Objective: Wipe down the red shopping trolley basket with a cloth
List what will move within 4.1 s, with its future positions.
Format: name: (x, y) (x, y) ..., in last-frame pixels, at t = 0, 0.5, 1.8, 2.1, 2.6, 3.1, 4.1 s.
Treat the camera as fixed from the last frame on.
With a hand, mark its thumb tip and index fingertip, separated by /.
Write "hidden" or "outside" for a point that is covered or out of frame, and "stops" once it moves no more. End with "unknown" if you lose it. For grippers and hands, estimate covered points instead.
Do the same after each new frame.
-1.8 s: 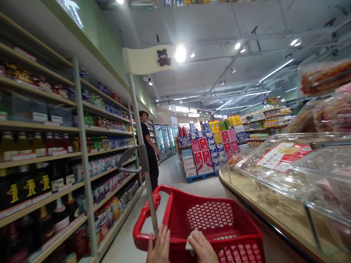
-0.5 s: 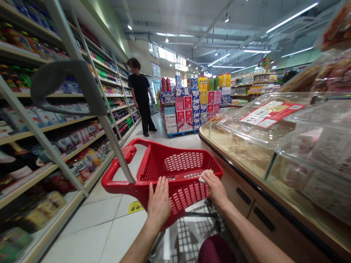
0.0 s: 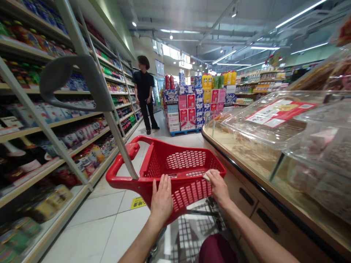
white cloth: (207, 175) (212, 173) (191, 178) (186, 182) (216, 172) (195, 178) (210, 172)
right hand: (216, 181)/(209, 174) (213, 179)/(207, 172) (198, 181)/(191, 175) (195, 184)/(187, 179) (216, 179)/(210, 170) (205, 181)/(197, 174) (217, 177)/(210, 170)

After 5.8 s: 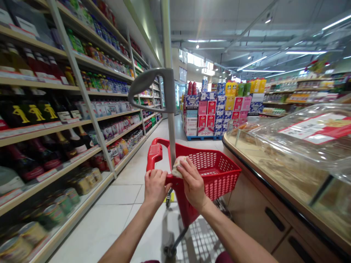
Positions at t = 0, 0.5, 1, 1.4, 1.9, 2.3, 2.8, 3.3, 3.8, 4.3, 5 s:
red shopping trolley: (202, 174) (196, 179) (192, 169) (192, 172) (192, 172) (184, 173) (179, 171) (178, 170) (182, 174) (183, 174) (191, 169)
white cloth: (178, 166) (182, 149) (197, 173) (213, 179) (211, 171) (190, 173) (195, 173) (188, 175) (180, 176) (175, 170) (182, 163)
left hand: (170, 181)/(168, 174) (178, 184)/(179, 178) (175, 174)/(176, 169) (182, 170)/(184, 162) (180, 170)/(181, 163) (175, 172)/(175, 165) (195, 179)/(196, 167) (182, 182)/(183, 170) (169, 181)/(172, 173) (168, 175)/(171, 167) (180, 167)/(182, 158)
right hand: (181, 172)/(175, 163) (188, 158)/(178, 155) (204, 181)/(194, 175) (218, 183)/(209, 175) (221, 178)/(208, 170) (202, 178)/(191, 172) (200, 174)/(197, 159) (198, 175)/(195, 164) (199, 180)/(194, 174) (201, 178)/(196, 173) (209, 167)/(205, 172)

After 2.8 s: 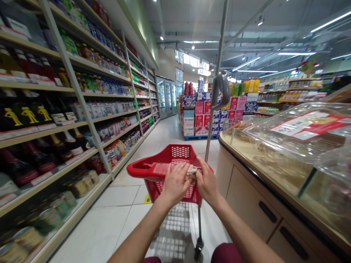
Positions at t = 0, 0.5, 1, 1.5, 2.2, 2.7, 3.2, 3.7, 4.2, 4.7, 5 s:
red shopping trolley: (175, 169) (175, 168) (179, 173) (180, 172) (188, 167) (183, 166) stops
white cloth: (191, 171) (185, 173) (177, 174) (172, 169) (179, 162) (196, 163) (187, 163) (148, 165) (169, 167) (184, 167) (192, 168)
left hand: (192, 177)/(192, 165) (179, 180)/(180, 169) (167, 180)/(170, 171) (166, 174)/(168, 166) (177, 166)/(179, 157) (191, 167)/(194, 160) (184, 167)/(186, 160) (154, 167)/(154, 160) (167, 174)/(169, 163) (173, 174)/(179, 166) (183, 174)/(188, 165)
right hand: (196, 171)/(193, 157) (194, 173)/(191, 163) (195, 177)/(191, 172) (197, 175)/(193, 171) (204, 165)/(201, 170) (203, 166)/(198, 167) stops

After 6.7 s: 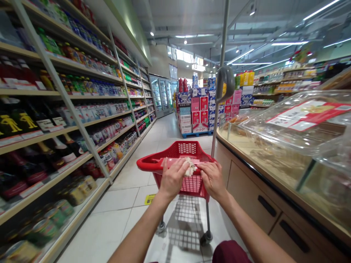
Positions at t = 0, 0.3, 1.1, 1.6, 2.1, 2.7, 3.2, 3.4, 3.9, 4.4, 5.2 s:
white cloth: (189, 167) (168, 163) (180, 169) (204, 168) (210, 166) (198, 168) (218, 160) (194, 171) (206, 166) (205, 162) (190, 168)
left hand: (178, 170)/(184, 163) (165, 166)/(168, 158) (172, 177)/(168, 161) (178, 175)/(174, 163) (179, 176)/(174, 164) (183, 176)/(178, 164) (185, 177)/(178, 165) (184, 177)/(178, 166) (185, 177)/(180, 165) (183, 178)/(179, 166) (179, 177)/(176, 164)
right hand: (202, 170)/(196, 167) (203, 171)/(196, 168) (187, 172)/(181, 166) (209, 167)/(202, 160) (211, 168)/(205, 159) (207, 171)/(201, 161) (218, 166)/(215, 156) (205, 173)/(200, 163) (210, 169)/(204, 159) (211, 169)/(206, 159) (199, 173)/(194, 163)

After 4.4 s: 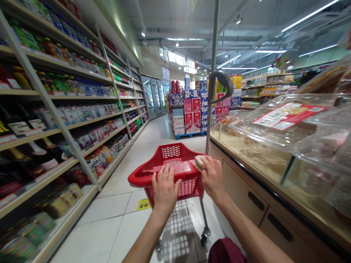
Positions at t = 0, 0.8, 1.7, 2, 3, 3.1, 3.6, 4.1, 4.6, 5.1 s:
red shopping trolley: (174, 172) (172, 171) (173, 172) (171, 173) (170, 172) (170, 172) (169, 174) (169, 176) (166, 183) (166, 185)
white cloth: (199, 162) (185, 169) (193, 160) (180, 169) (185, 169) (179, 178) (194, 166) (204, 169) (204, 175) (195, 178)
left hand: (178, 179)/(174, 167) (174, 178)/(170, 166) (170, 181)/(167, 168) (169, 182)/(164, 171) (177, 189)/(168, 172) (177, 187)/(167, 172) (191, 188)/(182, 177) (195, 188)/(184, 173) (191, 188)/(183, 175) (183, 189)/(178, 180)
right hand: (205, 169)/(200, 159) (194, 174)/(189, 164) (196, 168)/(191, 159) (190, 172)/(184, 163) (192, 175)/(186, 166) (189, 180)/(182, 171) (200, 170)/(194, 162) (209, 177)/(203, 166) (212, 181)/(204, 172) (203, 183)/(195, 176)

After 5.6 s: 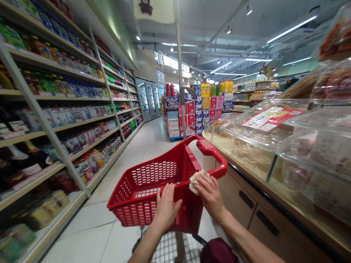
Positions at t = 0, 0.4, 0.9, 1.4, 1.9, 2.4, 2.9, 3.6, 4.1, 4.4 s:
red shopping trolley: (160, 191) (161, 192) (161, 194) (163, 202) (164, 205) (167, 206) (168, 208) (169, 206) stops
white cloth: (196, 181) (202, 201) (211, 182) (204, 181) (203, 190) (220, 173) (208, 184) (225, 174) (202, 194) (209, 185)
left hand: (178, 200)/(175, 186) (179, 201)/(176, 185) (179, 204)/(177, 185) (182, 211)/(180, 190) (176, 215)/(174, 195) (177, 220)/(176, 199) (177, 223)/(177, 200) stops
right hand: (200, 189)/(193, 186) (207, 203)/(202, 199) (213, 195)/(207, 189) (204, 187)/(202, 178) (213, 190)/(206, 186) (219, 182)/(213, 173) (213, 190)/(207, 180) (227, 185)/(222, 174) (213, 195)/(206, 187) (213, 191)/(206, 184)

